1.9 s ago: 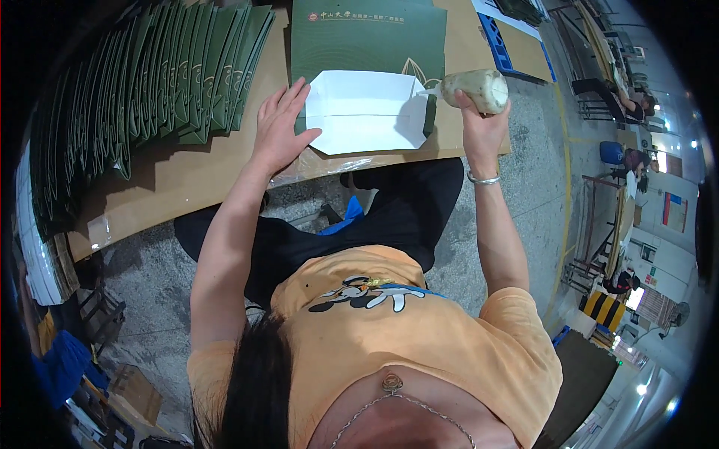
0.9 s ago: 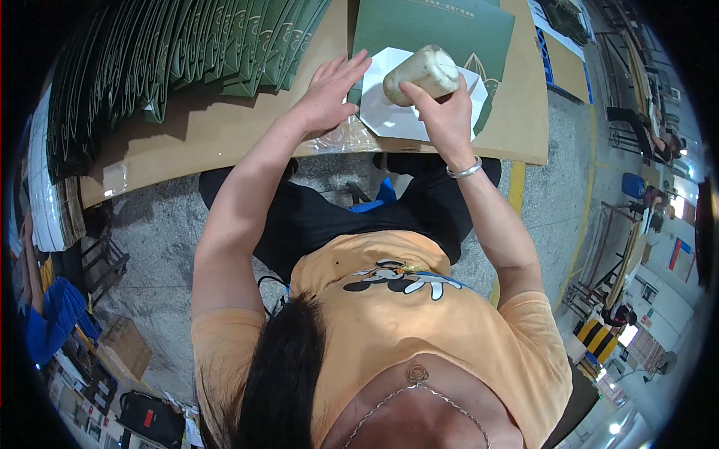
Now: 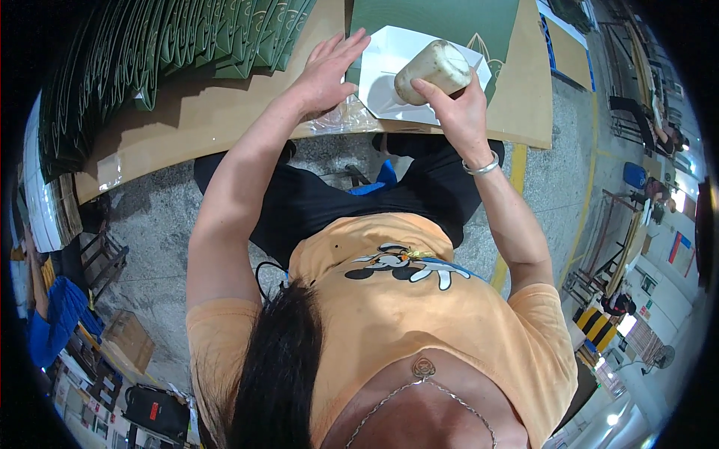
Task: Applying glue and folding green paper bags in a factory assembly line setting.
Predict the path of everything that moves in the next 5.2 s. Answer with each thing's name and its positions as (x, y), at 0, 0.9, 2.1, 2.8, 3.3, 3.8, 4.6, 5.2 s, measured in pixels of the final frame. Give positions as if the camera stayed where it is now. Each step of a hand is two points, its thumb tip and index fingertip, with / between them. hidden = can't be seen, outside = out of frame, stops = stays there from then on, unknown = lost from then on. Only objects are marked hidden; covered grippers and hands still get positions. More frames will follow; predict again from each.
glue squeeze bottle: (433, 72) (451, 83) (515, 116) (531, 116) (542, 124) (541, 104) stops
right hand: (412, 83)/(440, 63) (433, 91)/(458, 73) (501, 114)/(520, 112) (529, 109)/(533, 112) (550, 109)/(537, 121) (489, 108)/(483, 87) (446, 87)/(474, 80) (483, 92)/(523, 53)

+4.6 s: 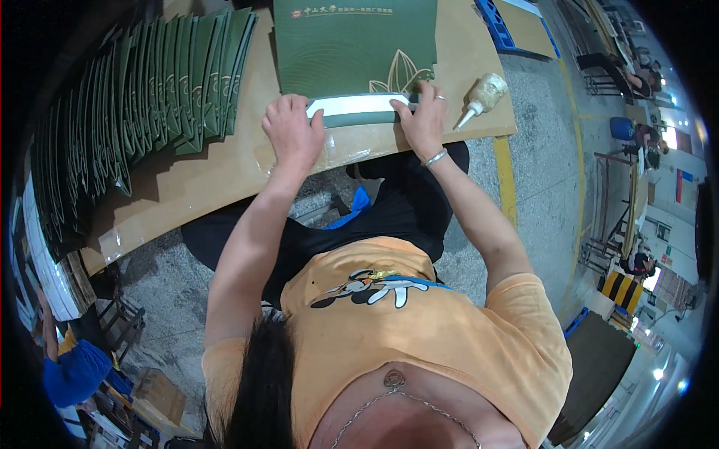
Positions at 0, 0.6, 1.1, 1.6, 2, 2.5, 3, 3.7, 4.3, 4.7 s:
glue squeeze bottle: (485, 94) (485, 94) (485, 94) (485, 94) (485, 94) (485, 94) (485, 94) (492, 89) (326, 46) (307, 50)
green paper bag: (356, 58) (342, 62) (279, 60) (176, 152) (206, 147) stops
green paper bag: hidden outside outside outside (352, 22) (352, 62) (353, 61) (356, 58) (350, 48) (348, 46)
left hand: (318, 112)/(306, 103) (254, 86)/(248, 69) (253, 74)/(245, 64) (246, 84)/(242, 63) (305, 96)/(316, 72) (301, 114)/(301, 102) (296, 114)/(293, 102) (304, 112)/(297, 79) stops
right hand: (394, 103)/(419, 87) (419, 100)/(450, 46) (340, 81)/(362, 22) (260, 99)/(269, 96) (416, 61)/(412, 47) (404, 132)/(403, 125) (406, 121)/(403, 114) (485, 74)/(480, 88) (325, 62)/(346, 32) (311, 66)/(341, 34)

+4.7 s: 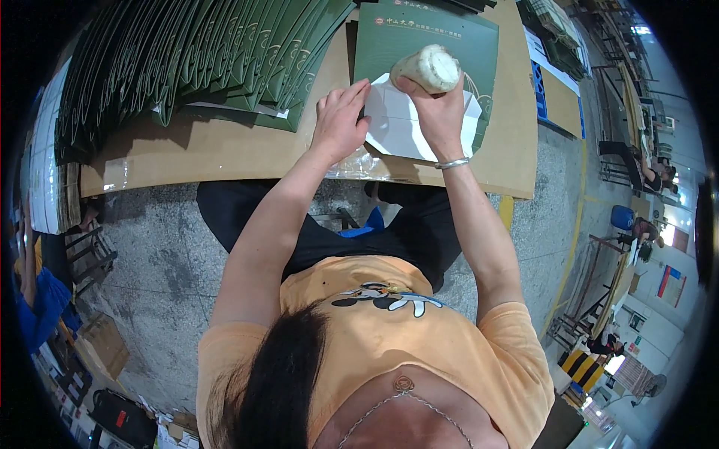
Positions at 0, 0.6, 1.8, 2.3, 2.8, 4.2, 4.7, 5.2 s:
glue squeeze bottle: (426, 72) (527, 117) (472, 114) (413, 104) (422, 115) (483, 143) (502, 151) (517, 145)
green paper bag: (425, 76) (424, 84) (427, 85) (424, 81) (424, 81) (425, 94) stops
left hand: (365, 120)/(367, 87) (363, 119)/(364, 86) (353, 130)/(368, 84) (354, 132)/(368, 85) (354, 130)/(369, 83) (349, 130)/(365, 83) stops
right hand: (395, 82)/(427, 64) (509, 111)/(527, 104) (460, 113)/(471, 104) (390, 112)/(418, 94) (398, 123)/(428, 102) (465, 142)/(488, 130) (487, 148)/(508, 141) (504, 139)/(522, 137)

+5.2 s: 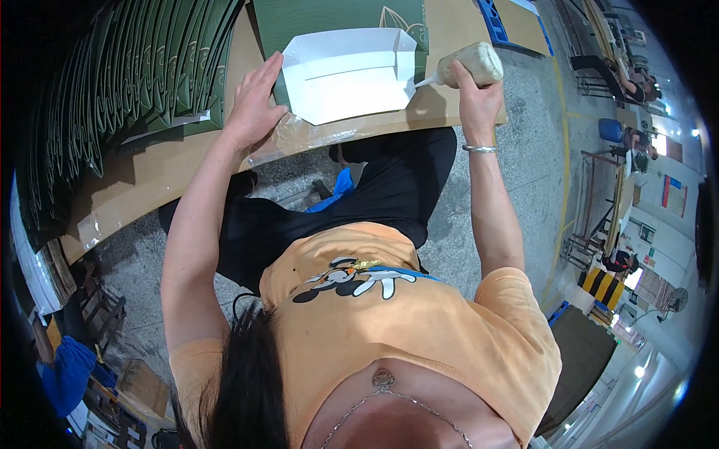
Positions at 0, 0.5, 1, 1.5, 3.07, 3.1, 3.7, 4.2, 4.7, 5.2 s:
glue squeeze bottle: (469, 66) (453, 81) (493, 85) (480, 82) stops
left hand: (281, 105)/(279, 53) (281, 105)/(280, 53) (281, 106)/(275, 52) (278, 107)/(285, 74) stops
right hand: (453, 64)/(475, 58) (442, 78)/(459, 72) (499, 69)/(491, 80) (433, 107)/(428, 92) (396, 129)/(409, 103) (396, 128)/(410, 102) (342, 123)/(349, 94) (459, 100)/(413, 98) (536, 153)/(511, 127) (405, 95)/(382, 86)

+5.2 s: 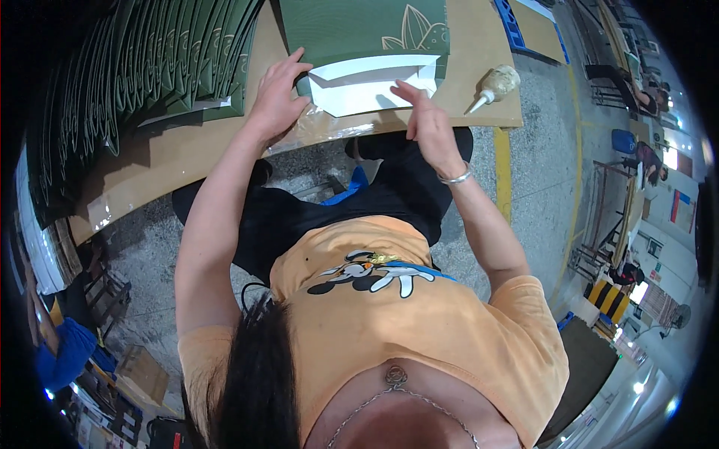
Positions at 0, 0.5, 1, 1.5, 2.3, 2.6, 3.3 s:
right hand: (425, 92)/(401, 83) (401, 101)/(396, 91) (411, 103)/(410, 94) (506, 89)/(455, 78) (370, 115)/(373, 99) (426, 69)/(369, 82) (420, 95)/(399, 97)

